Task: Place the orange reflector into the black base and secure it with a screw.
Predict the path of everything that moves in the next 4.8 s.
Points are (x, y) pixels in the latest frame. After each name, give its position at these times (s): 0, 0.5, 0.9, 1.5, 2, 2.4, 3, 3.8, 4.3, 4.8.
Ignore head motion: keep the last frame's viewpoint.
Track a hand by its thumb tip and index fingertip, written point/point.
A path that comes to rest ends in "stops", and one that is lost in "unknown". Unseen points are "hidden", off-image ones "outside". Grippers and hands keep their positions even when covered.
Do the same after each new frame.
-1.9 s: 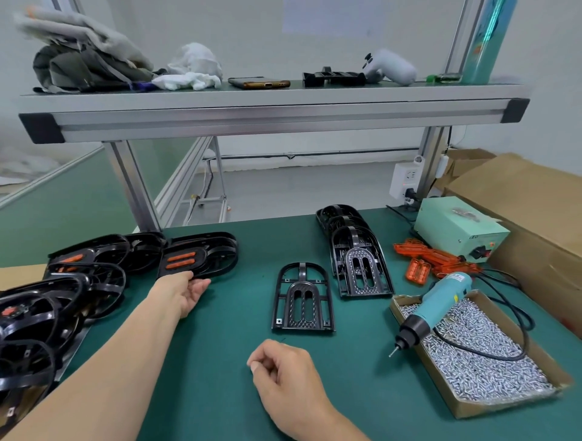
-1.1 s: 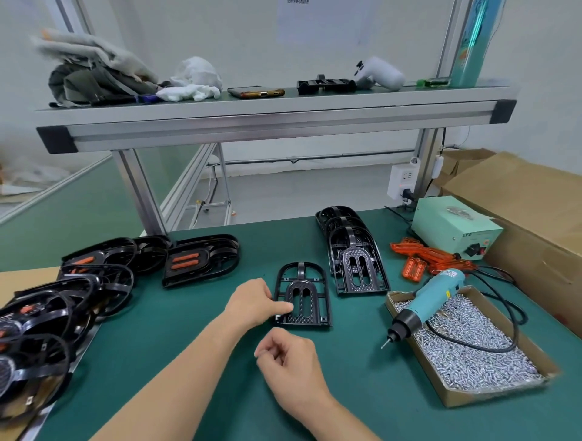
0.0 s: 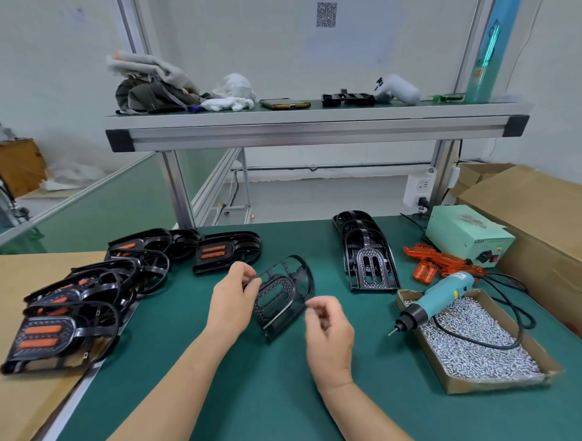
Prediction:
black plastic base: (283, 296) (295, 334) (294, 349) (309, 350) (311, 348) (315, 357) (316, 357) (306, 367) (300, 369) (300, 369)
orange reflector: (425, 272) (425, 272) (425, 272) (425, 272) (404, 271) (384, 271) (347, 270) (293, 324) (288, 332) (288, 340)
left hand: (257, 280)/(255, 278) (270, 344)/(275, 336) (282, 387)/(280, 360) (298, 377)/(288, 370) (294, 368)/(282, 367) (291, 370)/(278, 374) (287, 361)/(282, 370) (272, 348)/(278, 345) (286, 353)/(275, 324) (285, 356)/(279, 323)
right hand: (309, 311)/(305, 306) (325, 305)/(327, 291) (332, 333)/(327, 305) (340, 297)/(331, 277) (415, 271)/(416, 262) (422, 273)/(421, 267) (350, 276)/(355, 257) (302, 331)/(298, 315) (308, 336)/(302, 337) (316, 341)/(306, 325)

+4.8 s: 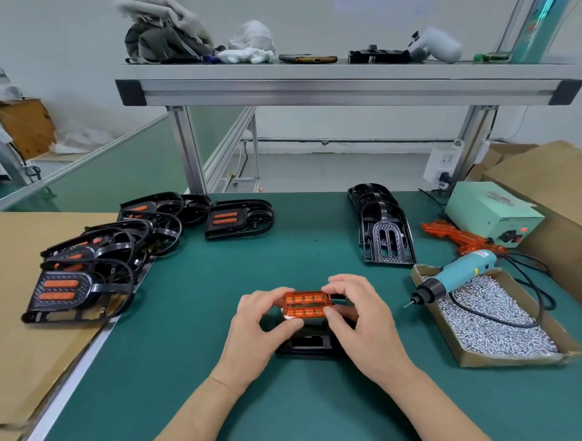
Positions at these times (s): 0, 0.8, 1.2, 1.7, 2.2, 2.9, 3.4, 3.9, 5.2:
black plastic base: (315, 334) (315, 334) (318, 328) (328, 324) (335, 327) (339, 331) stops
orange reflector: (306, 305) (305, 314) (304, 321) (311, 320) (318, 326) (322, 329) stops
teal electric screwdriver: (456, 275) (456, 275) (456, 275) (456, 275) (456, 275) (456, 275) (456, 275) (457, 274) (425, 244)
small silver screw: hidden hidden hidden hidden hidden (400, 289) hidden hidden (328, 306)
left hand: (301, 320)/(296, 288) (272, 308)/(286, 301) (280, 317)/(293, 311) (319, 335)/(321, 325) (330, 346)/(327, 330) (344, 306)/(354, 294) (337, 309)/(343, 308) (316, 304)/(317, 303) (325, 314)/(325, 313)
right hand: (332, 308)/(323, 292) (326, 310)/(323, 308) (325, 309)/(320, 312) (350, 294)/(350, 297) (454, 325)/(453, 324) (401, 288)/(405, 304) (369, 274)/(378, 302) (440, 256)/(475, 267) (399, 217)/(407, 227)

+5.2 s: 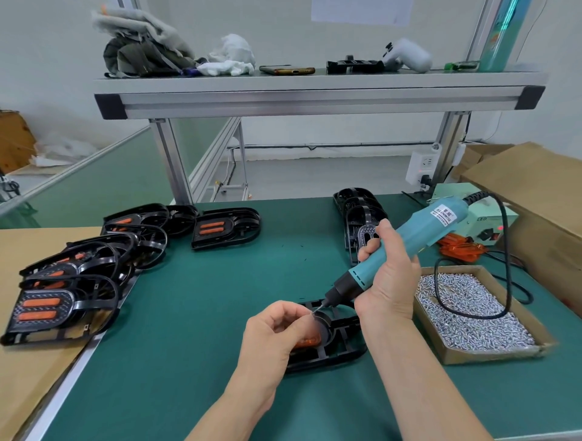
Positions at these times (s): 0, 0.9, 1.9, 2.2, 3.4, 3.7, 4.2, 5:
teal electric screwdriver: (400, 247) (371, 242) (339, 240) (384, 237) (469, 281) stops
left hand: (312, 319)/(311, 319) (309, 349)/(302, 336) (307, 348)/(302, 338) (307, 350)/(303, 343) (430, 285)/(432, 288) (424, 291)/(426, 290) (425, 291)/(425, 294) (355, 285)/(352, 284)
right hand: (378, 221)/(387, 230) (338, 234)/(346, 245) (310, 239)/(318, 251) (349, 225)/(355, 234) (476, 253)/(456, 263) (476, 254)/(455, 263) (476, 255)/(455, 263) (472, 252)/(447, 259)

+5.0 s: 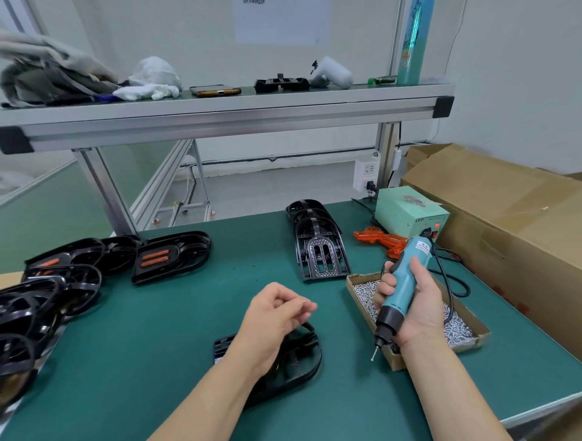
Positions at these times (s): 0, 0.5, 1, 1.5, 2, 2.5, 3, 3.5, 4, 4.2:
teal electric screwdriver: (404, 286) (368, 274) (300, 278) (283, 273) (292, 268) (299, 267) (301, 260) (299, 263) (304, 261) (306, 260)
left hand: (302, 302)/(298, 303) (246, 327)/(243, 328) (230, 336)/(227, 333) (221, 344)/(221, 343) (234, 354)/(234, 348) (239, 353)/(236, 347) (235, 342)/(231, 337) (235, 346)/(231, 331) (237, 342)/(232, 324) (235, 343)/(231, 325)
right hand: (408, 255)/(387, 264) (369, 245)/(351, 255) (288, 250)/(283, 261) (269, 247)/(267, 258) (277, 244)/(280, 252) (284, 245)/(288, 250) (285, 237)/(289, 243) (282, 241)/(286, 246) (288, 238)/(293, 243) (290, 238)/(294, 244)

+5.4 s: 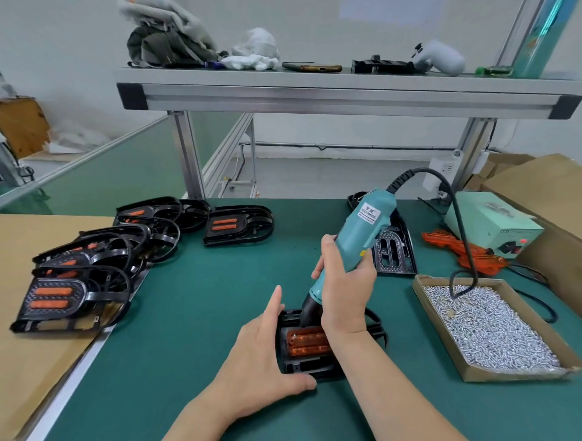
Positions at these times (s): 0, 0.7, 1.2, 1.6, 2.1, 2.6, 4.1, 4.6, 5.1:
black plastic base: (326, 346) (323, 344) (323, 341) (323, 341) (321, 344) (331, 341) (308, 287) (279, 257) (238, 234)
orange reflector: (308, 341) (308, 341) (308, 341) (308, 341) (308, 341) (308, 341) (282, 298) (262, 253) (222, 232)
teal electric screwdriver: (350, 250) (337, 248) (330, 249) (331, 250) (354, 244) (454, 273) (497, 290) stops
left hand: (317, 385)/(278, 283) (316, 379)/(271, 282) (316, 379)/(274, 282) (315, 379)/(274, 284) (314, 378)/(274, 284) (314, 378)/(274, 285) (266, 278)/(258, 264) (262, 278)/(270, 292) (227, 251)/(233, 254)
right hand: (326, 238)/(332, 244) (311, 241)/(318, 245) (304, 246)/(311, 256) (304, 246)/(313, 258) (321, 234)/(324, 248) (461, 250)/(454, 258) (350, 287)/(343, 279) (320, 273)/(314, 269) (324, 278)/(320, 266)

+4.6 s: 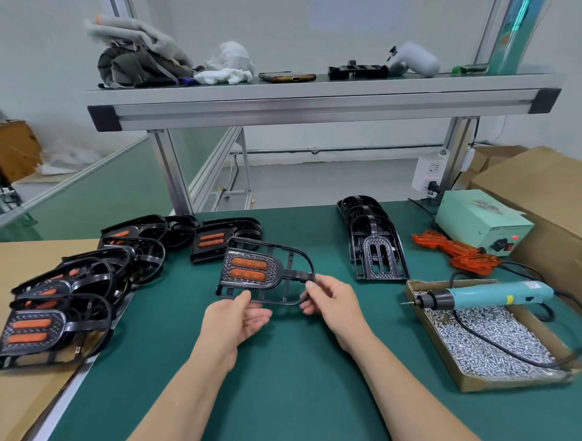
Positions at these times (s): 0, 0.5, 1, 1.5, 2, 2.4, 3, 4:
black plastic base: (266, 271) (225, 249) (225, 248) (226, 255) stops
orange reflector: (248, 268) (209, 247) (208, 247) (211, 252) stops
black plastic base: (378, 250) (378, 250) (378, 250) (378, 250) (374, 251) (370, 252) (342, 257) (309, 305)
left hand: (250, 293)/(259, 307) (215, 266)/(221, 270) (214, 264)/(218, 269) (233, 285)/(239, 290) (237, 283)/(242, 289) (237, 283)/(242, 290) (263, 287)/(262, 293) (303, 352)/(275, 283)
right hand: (309, 284)/(302, 280) (314, 289)/(309, 277) (314, 288)/(309, 275) (320, 269)/(325, 258) (390, 247)/(405, 236) (395, 249)/(399, 246) (360, 244)/(353, 241) (346, 259)/(326, 257)

